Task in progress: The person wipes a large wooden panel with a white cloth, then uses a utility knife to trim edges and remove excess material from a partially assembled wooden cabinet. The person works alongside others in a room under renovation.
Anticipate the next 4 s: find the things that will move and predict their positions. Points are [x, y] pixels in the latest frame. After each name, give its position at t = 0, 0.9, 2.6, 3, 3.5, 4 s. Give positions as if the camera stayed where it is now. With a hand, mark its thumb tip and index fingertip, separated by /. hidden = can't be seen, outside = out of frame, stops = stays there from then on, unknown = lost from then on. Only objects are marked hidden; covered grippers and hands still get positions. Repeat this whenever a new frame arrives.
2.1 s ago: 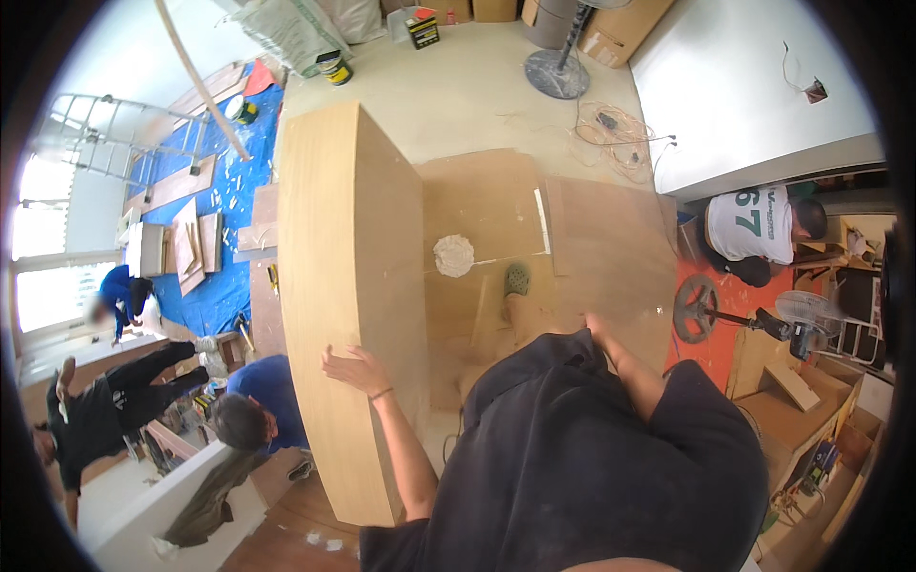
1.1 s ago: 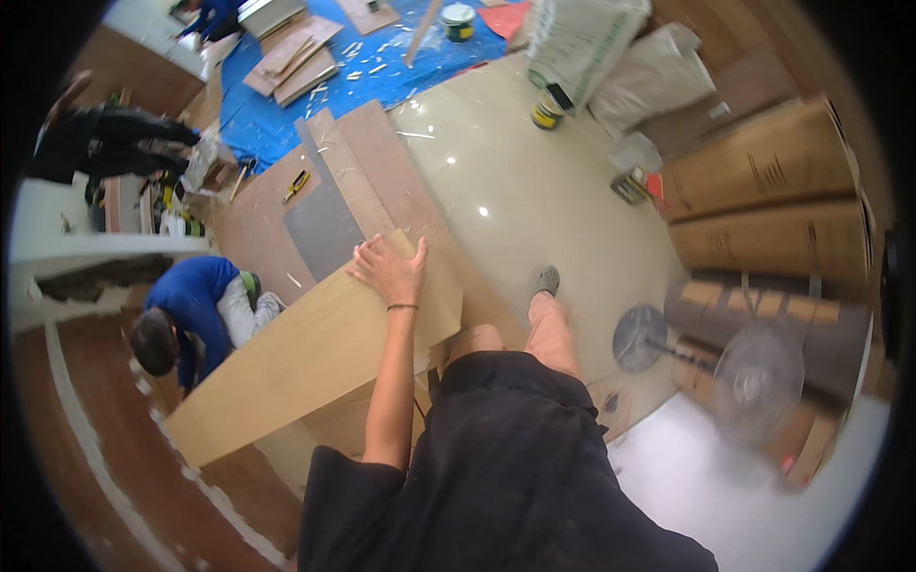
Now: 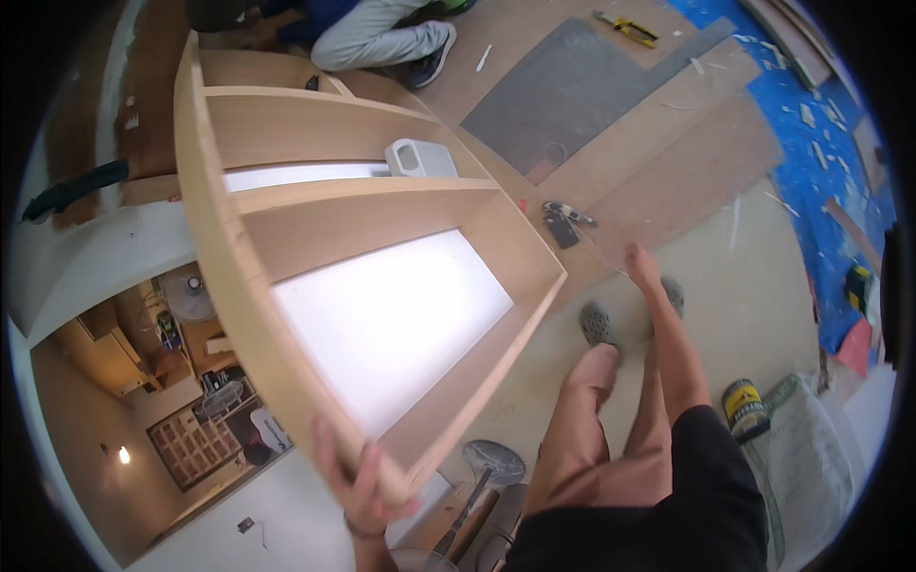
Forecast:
utility knife: [571, 214] [610, 222] [633, 520] [332, 475] [338, 463] [334, 449]
left hand: [420, 507]/[370, 445] [273, 515]/[257, 496] [377, 412]/[374, 397] [382, 423]/[379, 404] [380, 426]/[374, 412] [376, 428]/[364, 416]
right hand: [630, 257]/[630, 251] [616, 225]/[619, 192] [675, 456]/[665, 417] [373, 449]/[342, 436] [375, 441]/[348, 428] [372, 433]/[326, 421]

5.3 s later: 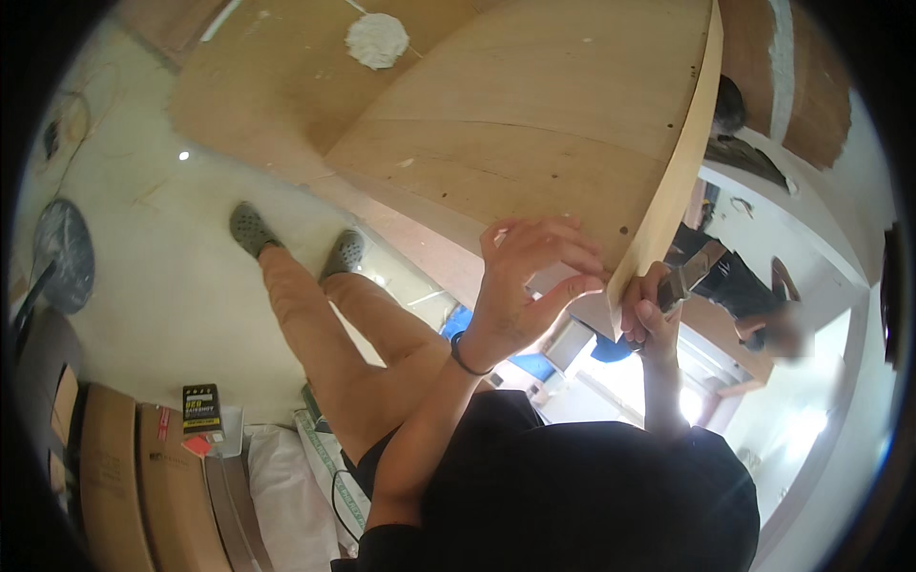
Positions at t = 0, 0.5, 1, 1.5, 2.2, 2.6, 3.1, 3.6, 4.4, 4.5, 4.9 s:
utility knife: [681, 282] [694, 318] [681, 322] [671, 321] [676, 333] [685, 344] [700, 330] [693, 325] [596, 253] [590, 245] [574, 222]
left hand: [593, 285]/[591, 269] [589, 314]/[596, 306] [589, 311]/[615, 299] [593, 311]/[612, 293] [587, 325]/[602, 257] [587, 333]/[601, 261] [593, 338]/[602, 273] [594, 320]/[609, 284] [548, 259]/[560, 249] [549, 252]/[561, 241] [519, 230]/[532, 213]
right hand: [639, 303]/[648, 302] [609, 336]/[641, 330] [586, 335]/[623, 326] [586, 333]/[622, 325] [584, 350]/[623, 328] [582, 359]/[616, 344] [649, 326]/[650, 333] [609, 330]/[620, 335] [566, 283]/[582, 269] [561, 280]/[580, 261] [545, 261]/[566, 243]

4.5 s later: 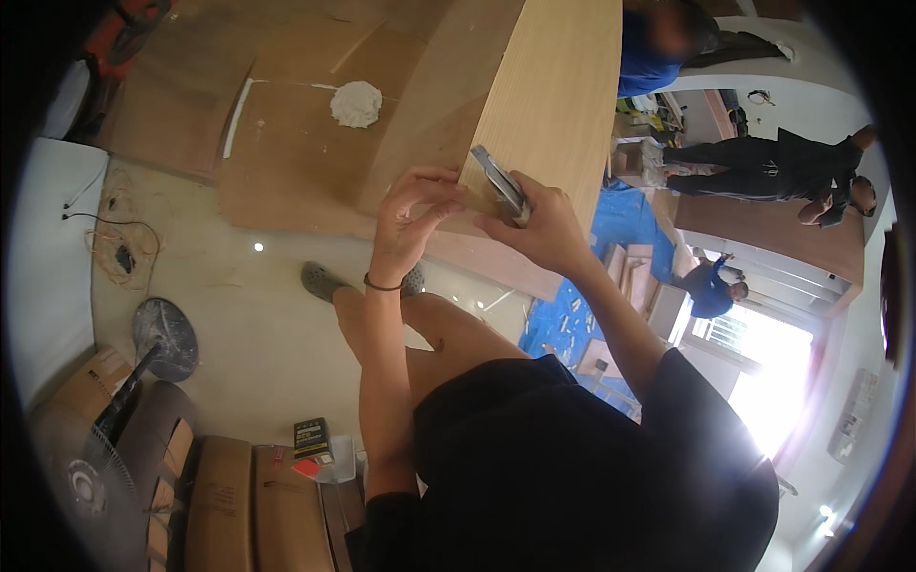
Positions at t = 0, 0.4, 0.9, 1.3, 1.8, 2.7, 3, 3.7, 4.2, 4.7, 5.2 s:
utility knife: [502, 184] [479, 174] [445, 171] [425, 168] [545, 227] [486, 183] [496, 191] [487, 14] outside outside outside
left hand: [461, 204]/[463, 192] [445, 200]/[447, 183] [418, 192]/[421, 175] [408, 192]/[411, 177] [400, 192]/[404, 184] [405, 232]/[419, 208] [340, 170]/[342, 139] [269, 23]/[270, 23] outside outside outside
right hand: [484, 220]/[506, 201] [463, 212]/[491, 193] [447, 201]/[474, 189] [430, 199]/[455, 183] [526, 242]/[527, 234] [459, 216]/[487, 213] [470, 208]/[488, 213] [478, 2]/[488, 12] outside outside outside

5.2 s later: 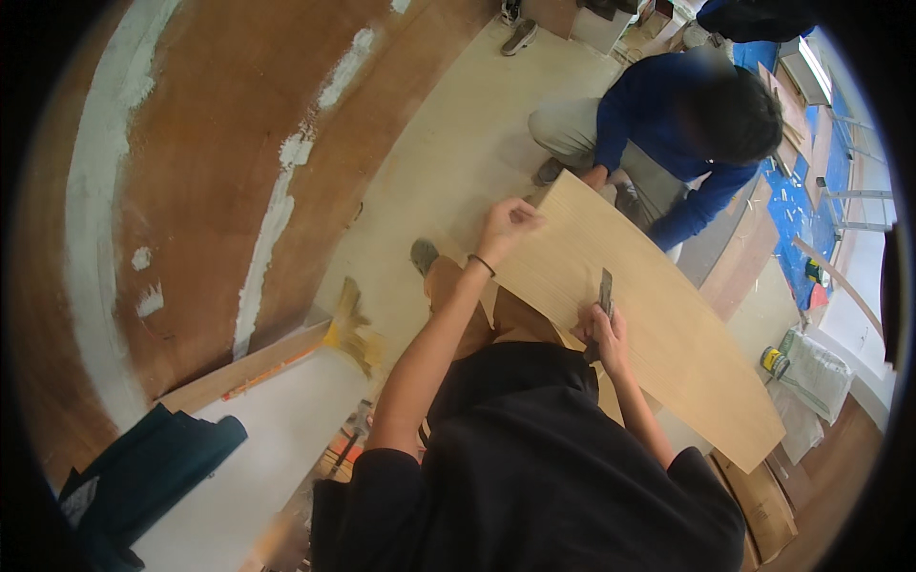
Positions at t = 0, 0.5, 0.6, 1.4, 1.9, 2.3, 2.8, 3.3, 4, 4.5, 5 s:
utility knife: [603, 307] [608, 315] [574, 313] [514, 266] [544, 213] [549, 210] [551, 202] [550, 203] [555, 194] [559, 202] [550, 220]
left hand: [540, 220]/[533, 217] [588, 210]/[581, 203] [591, 212]/[584, 209] [558, 193]/[553, 204] [547, 196]/[536, 209] [543, 183]/[541, 185] [542, 172]/[538, 173] [541, 171]/[538, 171] [554, 162]/[551, 164] [553, 179]/[554, 178] [545, 200]/[545, 204]
right hand: [595, 306]/[591, 318] [609, 299]/[592, 305] [583, 302]/[573, 300] [507, 256]/[513, 263] [536, 209]/[538, 221] [541, 206]/[540, 220] [540, 203]/[537, 214] [541, 202]/[537, 213] [542, 195]/[544, 204] [548, 208]/[556, 209] [549, 218]/[551, 229]

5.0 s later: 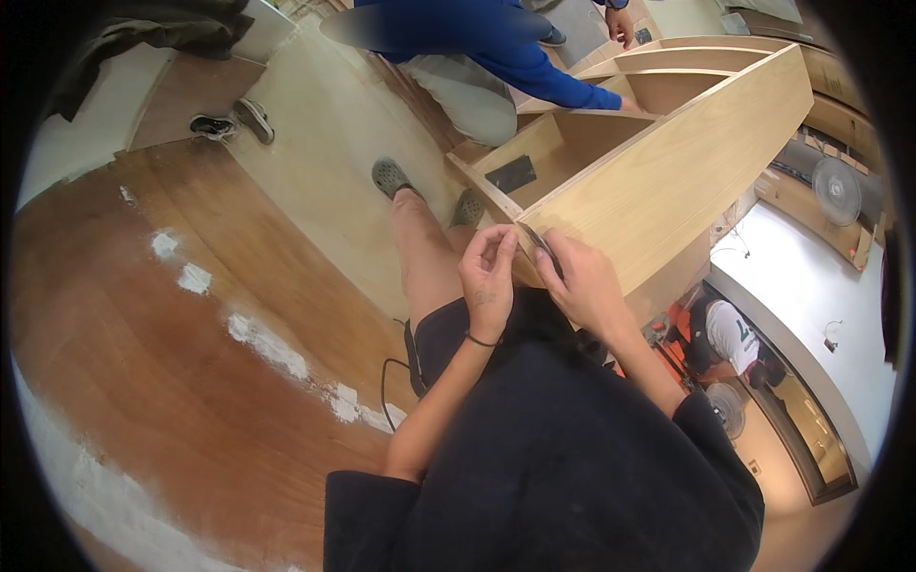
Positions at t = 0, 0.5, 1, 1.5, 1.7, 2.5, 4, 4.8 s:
utility knife: [542, 249] [545, 262] [543, 260] [543, 266] [544, 266] [540, 274] [539, 268] [537, 261]
left hand: [511, 234]/[513, 231] [516, 243]/[519, 240] [522, 252]/[523, 243] [520, 252]/[522, 245] [521, 255]/[523, 248] stops
right hand: [541, 251]/[552, 251] [540, 264]/[550, 261] [541, 268]/[549, 266] [540, 274]/[549, 272] [540, 275]/[548, 272] [536, 285]/[544, 278] [535, 282]/[546, 277] [536, 278]/[547, 269]

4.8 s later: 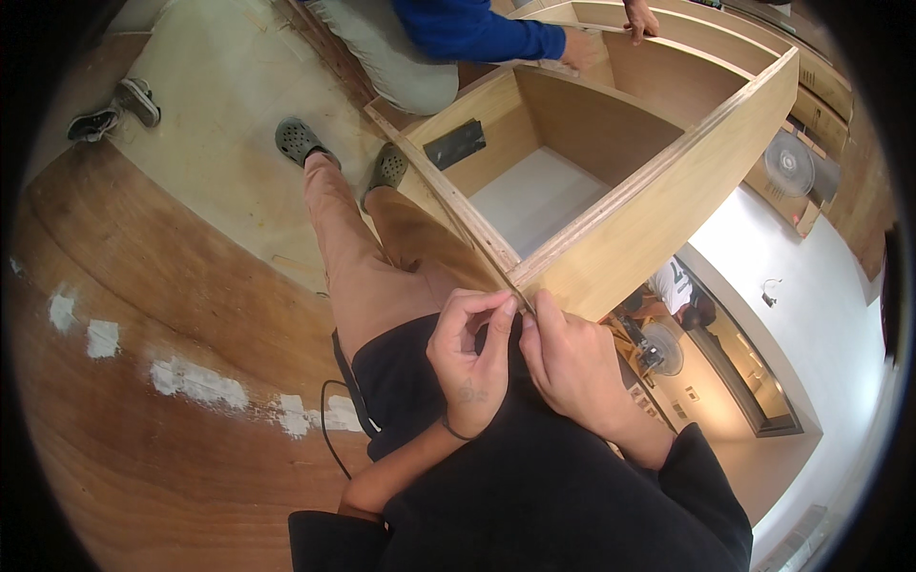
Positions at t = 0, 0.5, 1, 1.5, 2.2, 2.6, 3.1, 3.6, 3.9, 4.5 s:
utility knife: [524, 303] [526, 299] [522, 294] [522, 294] [568, 315] [545, 303] [545, 301] [547, 282] [553, 269] [549, 282]
left hand: [510, 305]/[507, 296] [511, 303]/[509, 294] [510, 297]/[508, 291] [508, 291]/[505, 287] [512, 281]/[515, 286] [507, 278]/[511, 289] [506, 273]/[514, 284] [505, 283]/[507, 269] [498, 272]/[504, 263] [507, 265]/[507, 266]
right hand: [524, 326]/[537, 315] [525, 323]/[536, 304] [519, 316]/[533, 308] [521, 314]/[538, 316] [558, 325]/[565, 316] [535, 317]/[545, 310] [536, 317]/[545, 308] [541, 299]/[546, 294] [544, 286]/[546, 289] [541, 303]/[551, 301]

